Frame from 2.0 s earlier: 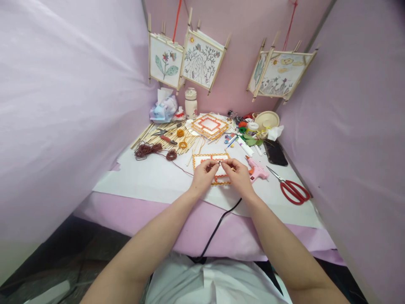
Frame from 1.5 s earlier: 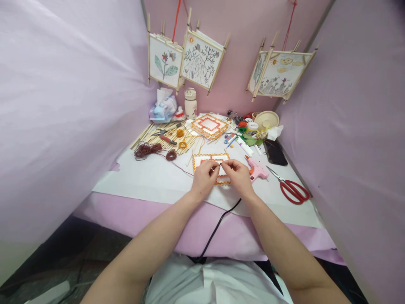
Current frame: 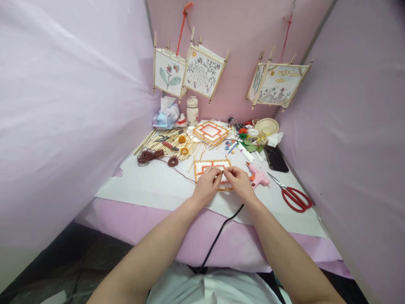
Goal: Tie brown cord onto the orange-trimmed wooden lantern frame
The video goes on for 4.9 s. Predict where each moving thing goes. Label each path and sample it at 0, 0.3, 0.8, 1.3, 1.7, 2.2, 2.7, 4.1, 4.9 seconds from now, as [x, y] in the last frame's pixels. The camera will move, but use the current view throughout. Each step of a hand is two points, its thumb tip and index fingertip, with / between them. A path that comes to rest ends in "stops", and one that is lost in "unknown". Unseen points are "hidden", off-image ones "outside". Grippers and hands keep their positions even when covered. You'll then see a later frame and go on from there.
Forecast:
brown cord: [222, 171] [222, 171] [225, 170] [222, 173] [221, 175] [213, 176] [215, 165] [169, 171] [168, 164]
left hand: [220, 175]/[223, 176] [219, 175]/[221, 177] [222, 178]/[223, 174] [224, 179]/[219, 163] [221, 178]/[217, 161] [200, 163]/[206, 160] [195, 172]/[196, 171] [172, 168]/[172, 158] [169, 166]/[170, 163]
right hand: [224, 171]/[224, 174] [224, 168]/[225, 173] [234, 163]/[233, 167] [230, 164]/[229, 168] [230, 165]/[229, 168] [229, 166]/[229, 169] [249, 159]/[250, 159] [271, 171]/[271, 177] [180, 177]/[180, 176]

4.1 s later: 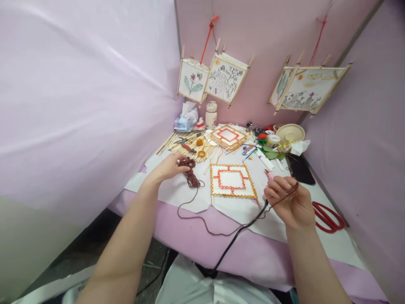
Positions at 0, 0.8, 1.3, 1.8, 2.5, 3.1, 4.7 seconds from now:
brown cord: [189, 171] [188, 165] [184, 165] [198, 170] [201, 172] [192, 170] [158, 135]
left hand: [192, 169]/[191, 160] [189, 167]/[189, 164] [184, 167]/[183, 151] [191, 173]/[196, 161] [199, 173]/[197, 173] [187, 166]/[186, 161] unknown
right hand: [297, 182]/[295, 188] [198, 178]/[198, 177] [198, 158]/[201, 155] [209, 154]/[212, 151] [207, 172]/[208, 173] [205, 175]/[209, 165] [330, 136]/[338, 134]

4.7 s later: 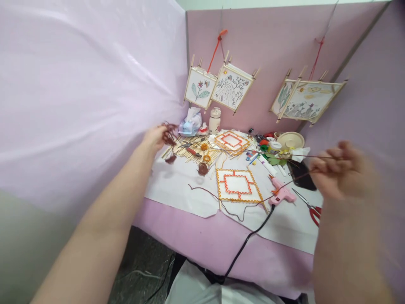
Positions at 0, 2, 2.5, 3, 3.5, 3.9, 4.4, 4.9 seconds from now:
brown cord: [171, 139] [206, 194] [203, 192] [225, 182] [242, 186] [239, 185] [239, 186] [236, 187]
right hand: [336, 145]/[345, 144] [240, 285]/[219, 268] [214, 194]/[213, 196] [238, 184]/[238, 187] [247, 183]/[242, 175] [245, 184]/[243, 186] [243, 186]/[241, 189] [236, 190]/[237, 178]

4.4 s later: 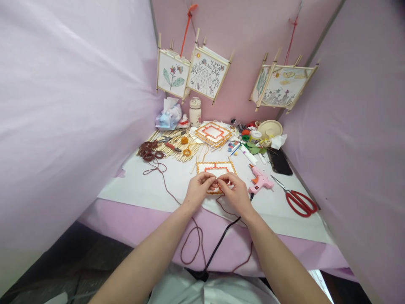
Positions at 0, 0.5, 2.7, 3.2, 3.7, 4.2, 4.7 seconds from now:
brown cord: [216, 180] [214, 181] [208, 225] [218, 218] [206, 167] [206, 169] [208, 171]
right hand: [220, 180]/[218, 182] [214, 184]/[214, 171] [260, 143]/[260, 145] [221, 161]/[219, 164] [211, 168]/[209, 172] [209, 169]/[208, 172] [211, 173]/[210, 175]

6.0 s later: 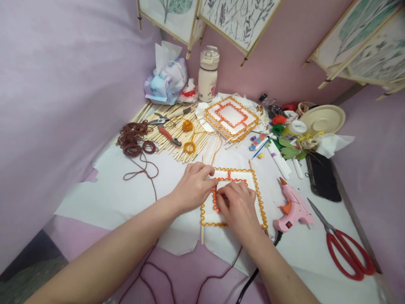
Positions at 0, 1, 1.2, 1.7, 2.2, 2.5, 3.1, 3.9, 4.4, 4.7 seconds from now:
brown cord: [216, 189] [216, 190] [216, 187] [216, 188] [216, 188] [221, 189] [235, 221] [231, 222] [233, 224] [235, 226]
left hand: [214, 184]/[217, 184] [213, 184]/[218, 184] [208, 178]/[216, 179] [213, 184]/[217, 185] [211, 181]/[218, 182] [208, 177]/[217, 173] [230, 215]/[231, 214] [231, 223]/[227, 215] [231, 222]/[226, 218] [232, 225]/[227, 220]
right hand: [219, 195]/[218, 198] [217, 193]/[217, 197] [219, 192]/[218, 196] [219, 192]/[219, 197] [221, 192]/[220, 196] [227, 193]/[225, 196] [242, 226]/[240, 229] [238, 224]/[239, 229] [242, 228]/[241, 235] [246, 230]/[245, 236]

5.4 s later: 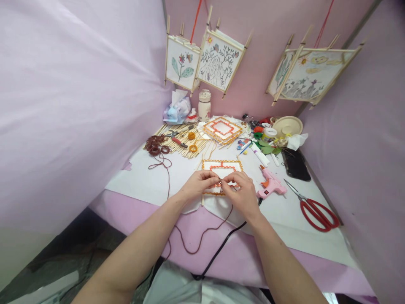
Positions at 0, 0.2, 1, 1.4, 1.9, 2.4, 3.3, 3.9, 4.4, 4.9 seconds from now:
left hand: [221, 179]/[219, 182] [221, 180]/[219, 184] [219, 177]/[218, 179] [221, 175]/[219, 178] [219, 174]/[216, 177] [224, 179]/[221, 182] [219, 174]/[217, 175] [219, 175]/[217, 175] [219, 174]/[217, 176] [216, 174]/[214, 173]
right hand: [224, 181]/[225, 185] [226, 181]/[226, 185] [225, 181]/[225, 185] [222, 183]/[222, 186] [226, 183]/[224, 185] [225, 180]/[224, 182] [221, 178]/[217, 175] [221, 179]/[218, 180] [218, 182]/[216, 182] [223, 181]/[222, 186]

